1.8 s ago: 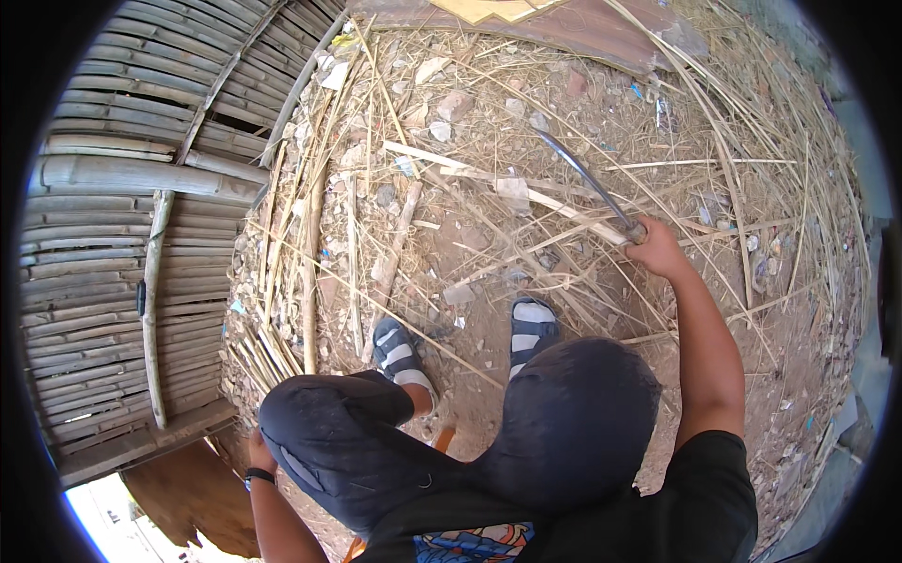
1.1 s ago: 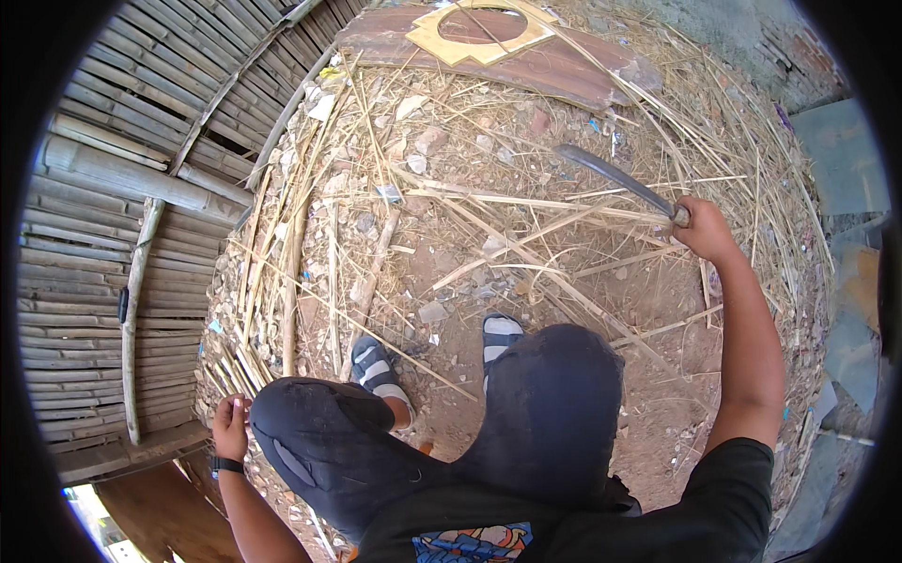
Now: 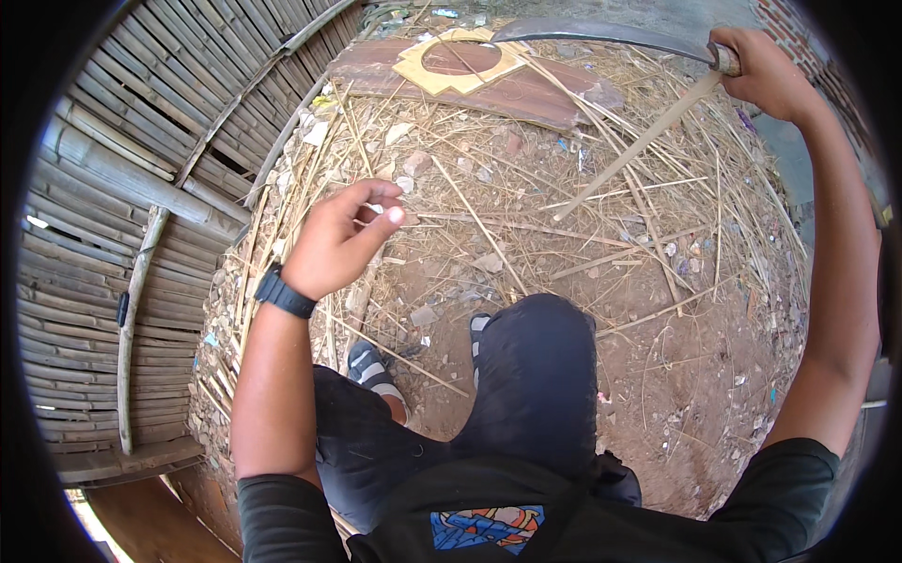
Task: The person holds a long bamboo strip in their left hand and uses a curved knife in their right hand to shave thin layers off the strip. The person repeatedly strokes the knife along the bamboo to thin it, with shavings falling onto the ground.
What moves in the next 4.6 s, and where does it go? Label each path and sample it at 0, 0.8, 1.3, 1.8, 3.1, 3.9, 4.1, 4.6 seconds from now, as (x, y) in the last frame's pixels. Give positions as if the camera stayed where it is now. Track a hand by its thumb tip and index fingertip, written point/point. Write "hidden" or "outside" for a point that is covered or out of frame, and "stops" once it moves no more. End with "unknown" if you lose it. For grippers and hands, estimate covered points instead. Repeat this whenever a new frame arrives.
curved knife with wooden handle: (634, 37) (259, 67) (553, 21) (362, 156) (377, 320) (362, 292) (389, 276) (397, 291)
long flat bamboo strip: (641, 144) (473, 125) (267, 204) (236, 288) (254, 300) (251, 298) (250, 285) (270, 278)
left hand: (397, 216)/(398, 195) (481, 148)/(484, 140) (284, 203)/(283, 198) (178, 257)/(201, 249) (149, 305)/(186, 290) (134, 316)/(169, 297) (135, 313)/(173, 291) (172, 282)/(212, 266)
right hand: (732, 76)/(715, 36) outside (557, 48)/(550, 19) (381, 210)/(409, 186) (393, 364)/(405, 350) (378, 342)/(390, 330) (387, 329)/(402, 318) (399, 338)/(418, 331)

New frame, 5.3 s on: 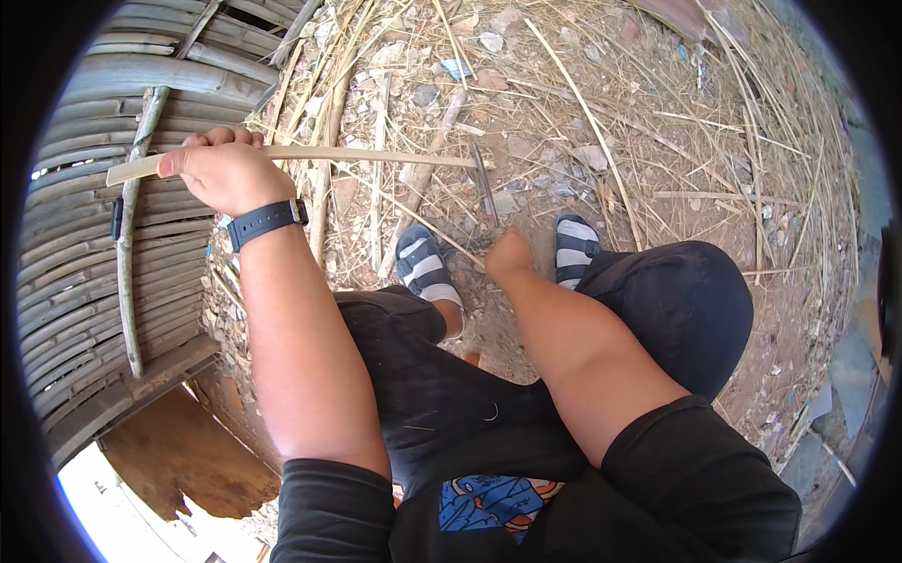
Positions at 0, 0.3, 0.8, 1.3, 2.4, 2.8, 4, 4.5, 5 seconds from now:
curved knife with wooden handle: (488, 194) (487, 188) (462, 159) (463, 201) (482, 141) (461, 141) (455, 151) (481, 183) (481, 193)
left hand: (149, 159)/(209, 149) (149, 163)/(212, 144) (129, 179)/(206, 130) (138, 156)/(201, 140) (149, 162)/(216, 127) (145, 164)/(211, 136) (150, 168)/(207, 148) stops
right hand: (492, 250)/(505, 237) (487, 244)/(504, 236) (462, 218)/(479, 208) (478, 252)/(491, 239) (467, 200)/(489, 189) (472, 215)/(487, 204) (455, 220)/(468, 204) (476, 236)/(489, 227) (485, 250)/(499, 241)

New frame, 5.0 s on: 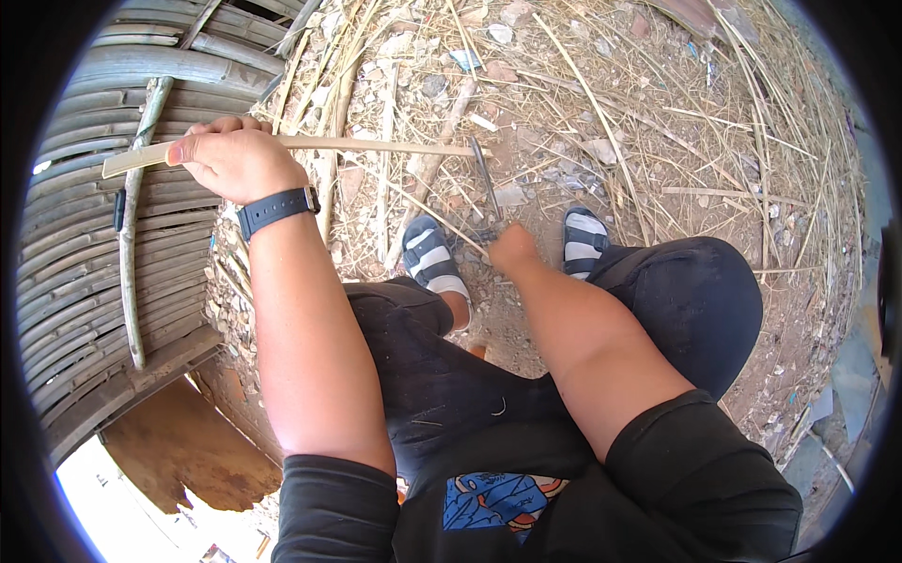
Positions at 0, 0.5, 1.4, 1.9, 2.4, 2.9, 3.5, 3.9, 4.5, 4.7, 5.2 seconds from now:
curved knife with wooden handle: (489, 189) (478, 165) (485, 182) (489, 192) (443, 159) (489, 190) (485, 182) (489, 194) (440, 154) (490, 193) (449, 168)
right hand: (492, 246)/(506, 237) (480, 220)/(499, 210) (478, 235)/(489, 229) (497, 249)/(507, 236) (463, 225)/(476, 204) (491, 241)/(506, 229) (469, 232)/(473, 233) (495, 246)/(509, 235) (469, 228)/(482, 210) (492, 242)/(506, 231) (468, 234)/(478, 223)

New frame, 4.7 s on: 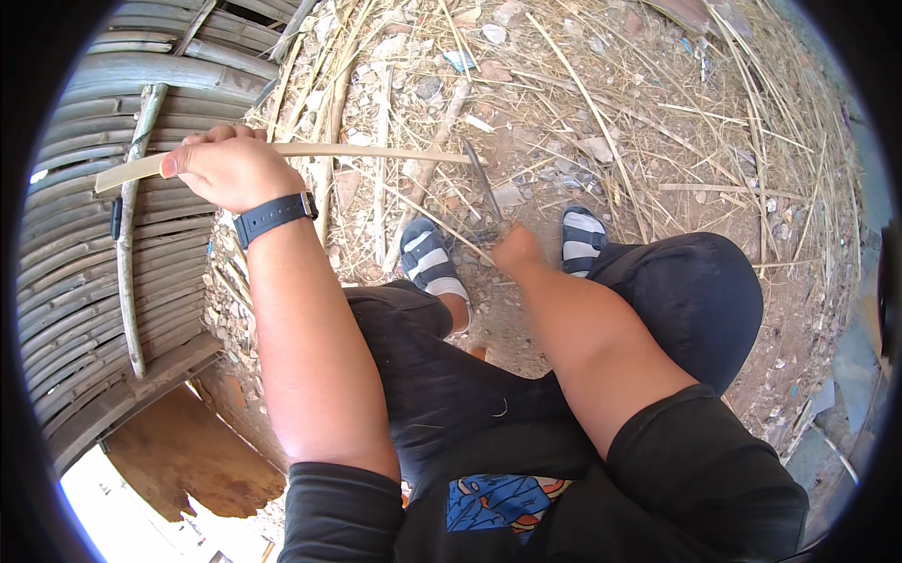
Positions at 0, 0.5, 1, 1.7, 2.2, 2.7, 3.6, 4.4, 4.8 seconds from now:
curved knife with wooden handle: (488, 190) (446, 166) (486, 191) (462, 151) (456, 157) (491, 187) (441, 155) (417, 156) (472, 177)
left hand: (152, 168)/(211, 141) (152, 165)/(212, 141) (156, 165)/(208, 137) (164, 145)/(214, 126) (169, 142)/(216, 123) (174, 136)/(217, 122) (176, 140)/(213, 123) (182, 139)/(215, 126) (187, 131)/(221, 117)
right hand: (490, 240)/(504, 228) (466, 232)/(476, 220) (484, 247)/(487, 249) (480, 224)/(496, 212) (463, 223)/(473, 215) (484, 242)/(500, 233) (462, 224)/(476, 205) (453, 231)/(461, 207) (462, 230)/(472, 223)

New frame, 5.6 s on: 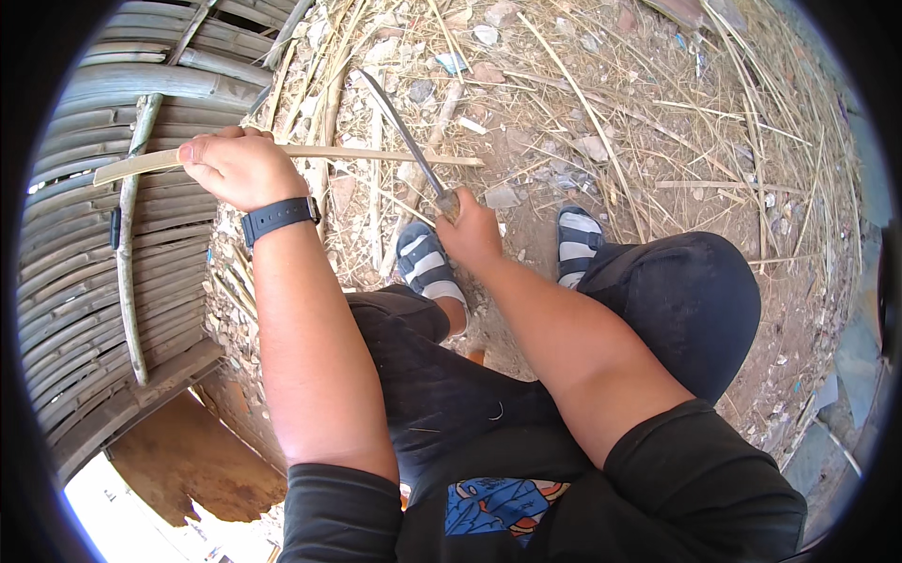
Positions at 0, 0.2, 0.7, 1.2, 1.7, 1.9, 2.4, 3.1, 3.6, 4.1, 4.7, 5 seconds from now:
curved knife with wooden handle: (414, 149) (485, 194) (457, 163) (463, 132) outside outside hidden outside outside outside outside outside
long flat bamboo strip: (302, 151) (302, 153) (304, 148) (253, 161) (357, 37) outside outside (317, 50) (303, 58) (315, 52) (345, 86) (340, 83)
left hand: (181, 150)/(211, 131) (181, 149)/(212, 132) (181, 145)/(214, 130) (114, 235)/(139, 203) (164, 211)/(179, 180) (143, 205)/(167, 199) (433, 70)/(384, 13) (279, 125)/(264, 161) (273, 122)/(250, 154) (283, 115)/(261, 149) (328, 117)/(309, 151) (325, 119)/(304, 150)
right hand: (447, 223)/(459, 203) (488, 251)/(503, 243) (472, 240)/(485, 231) (442, 193)/(451, 186) outside outside outside (575, 37)/(577, 8) (616, 14)/outside (606, 20)/outside (560, 46)/(561, 22) (577, 30)/(587, 13)

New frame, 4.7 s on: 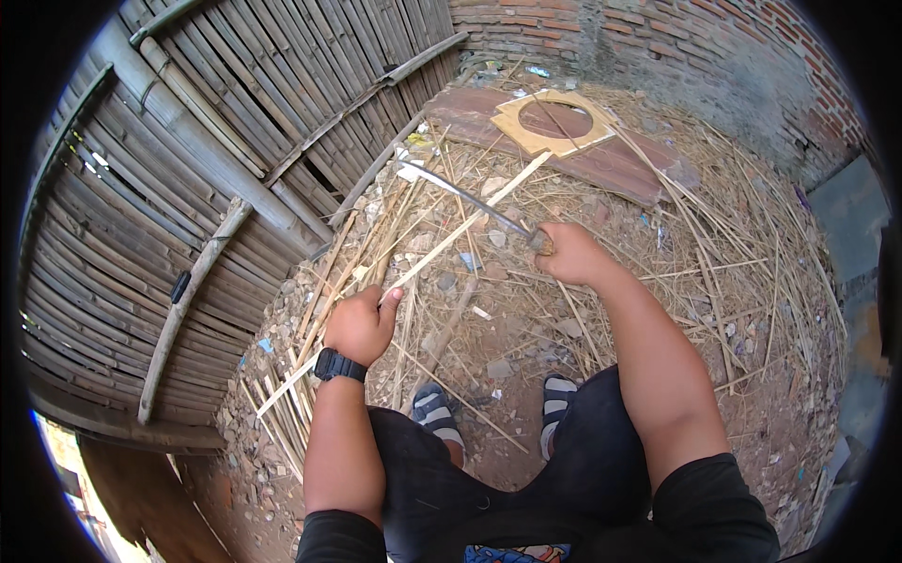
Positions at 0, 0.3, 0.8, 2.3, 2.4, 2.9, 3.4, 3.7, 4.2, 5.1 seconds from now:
curved knife with wooden handle: (479, 204) (504, 182) (508, 184) (482, 206) (436, 266) (453, 246) (479, 212) (460, 226) (450, 237) (446, 247)
long flat bamboo strip: (409, 276) (407, 273) (403, 270) (406, 273) (410, 273) (413, 263) (396, 255) (393, 253) (414, 266) (405, 259)
left hand: (398, 292)/(379, 310) (397, 293)/(378, 308) (392, 292)/(372, 308) (396, 292)/(375, 302) (397, 291)/(376, 301) (395, 290)/(374, 299) (382, 287)/(361, 296) (376, 282)/(365, 291) (384, 289)/(375, 303) (378, 284)/(370, 299)
right hand: (529, 260)/(532, 242) (539, 247)/(548, 232) (545, 242)/(560, 228) (532, 260)/(535, 242) (521, 278)/(517, 257) (533, 261)/(533, 242) (548, 247)/(549, 226) (543, 253)/(541, 233) (536, 250)/(535, 230) (539, 251)/(534, 228)

